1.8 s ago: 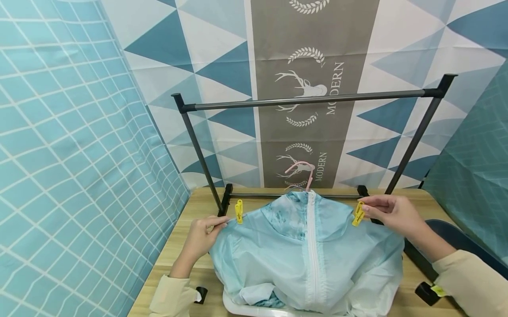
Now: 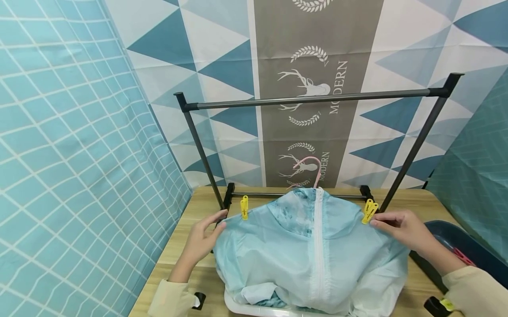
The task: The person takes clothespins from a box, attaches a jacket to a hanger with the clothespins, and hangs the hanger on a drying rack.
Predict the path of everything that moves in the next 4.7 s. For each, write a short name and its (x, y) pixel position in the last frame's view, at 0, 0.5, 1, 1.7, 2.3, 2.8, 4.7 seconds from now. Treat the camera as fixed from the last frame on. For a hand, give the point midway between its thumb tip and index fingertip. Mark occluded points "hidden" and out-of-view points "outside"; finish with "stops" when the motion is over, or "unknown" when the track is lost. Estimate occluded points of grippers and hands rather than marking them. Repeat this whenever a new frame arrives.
light blue jacket on pink hanger: (314, 250) (316, 247) (318, 246) (320, 244) (326, 237) (329, 227) (335, 218)
yellow clothespin: (370, 211) (376, 210) (382, 208) (386, 205) (401, 197) (420, 180) (433, 173)
left hand: (220, 219) (211, 230) unknown
right hand: (369, 225) (376, 223) (380, 222) (385, 218) (399, 209) (410, 194) (430, 185)

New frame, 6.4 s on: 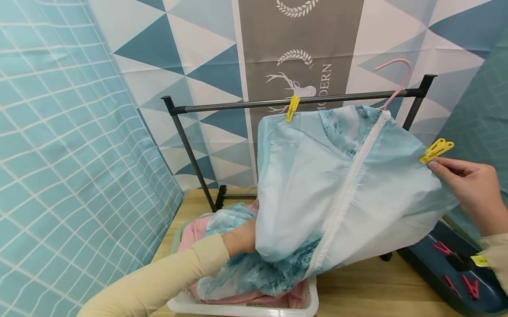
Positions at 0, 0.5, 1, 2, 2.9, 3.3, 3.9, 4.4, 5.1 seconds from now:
light blue jacket on pink hanger: (341, 192) (353, 176) (373, 169) (379, 181) (369, 185) (368, 186) (367, 189) (372, 187) (372, 187)
yellow clothespin: (437, 151) (457, 153) (476, 160) (478, 170) (444, 167) (440, 162) stops
pink jacket on blue hanger: (238, 282) (238, 282) (238, 282) (238, 282) (238, 282) (238, 282) (238, 282) (238, 282) (254, 255)
right hand: (430, 160) (451, 163) (468, 171) (468, 180) (437, 177) (439, 171) (446, 168) (419, 177) (341, 205)

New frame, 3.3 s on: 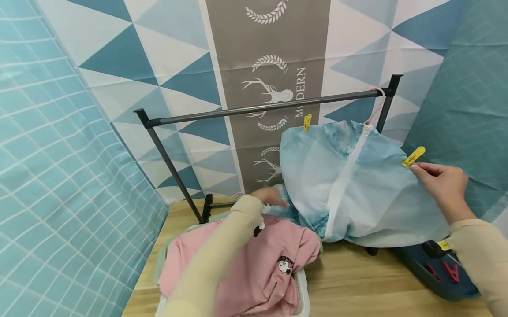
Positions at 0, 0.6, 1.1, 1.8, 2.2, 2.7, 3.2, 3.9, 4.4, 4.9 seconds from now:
pink jacket on blue hanger: (248, 264) (248, 264) (248, 264) (241, 268) (241, 268) (240, 265) (237, 264) stops
left hand: (281, 206) (218, 219) (198, 231) (183, 236) (182, 237) (182, 238) (179, 238) (181, 236) (179, 235) (177, 238)
right hand: (414, 165) (420, 161) (396, 172) (326, 206) (302, 225) (295, 231) (292, 228) (294, 223) (292, 221) (294, 226)

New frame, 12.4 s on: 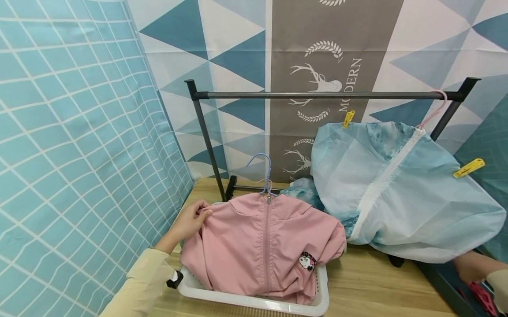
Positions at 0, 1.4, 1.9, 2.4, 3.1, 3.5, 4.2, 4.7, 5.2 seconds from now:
red clothespin: hidden hidden hidden hidden (366, 228) (349, 216) (303, 198) (272, 194) (239, 192)

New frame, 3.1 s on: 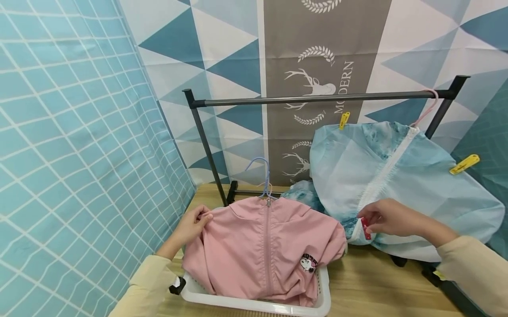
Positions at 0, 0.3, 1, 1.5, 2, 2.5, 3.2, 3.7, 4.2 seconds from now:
red clothespin: (366, 228) (348, 216) (302, 200) (270, 197) (238, 196) (228, 201) stops
right hand: (361, 230) (341, 217) (298, 198) (266, 196) (233, 194) (220, 195) (217, 197) (221, 196) (231, 202)

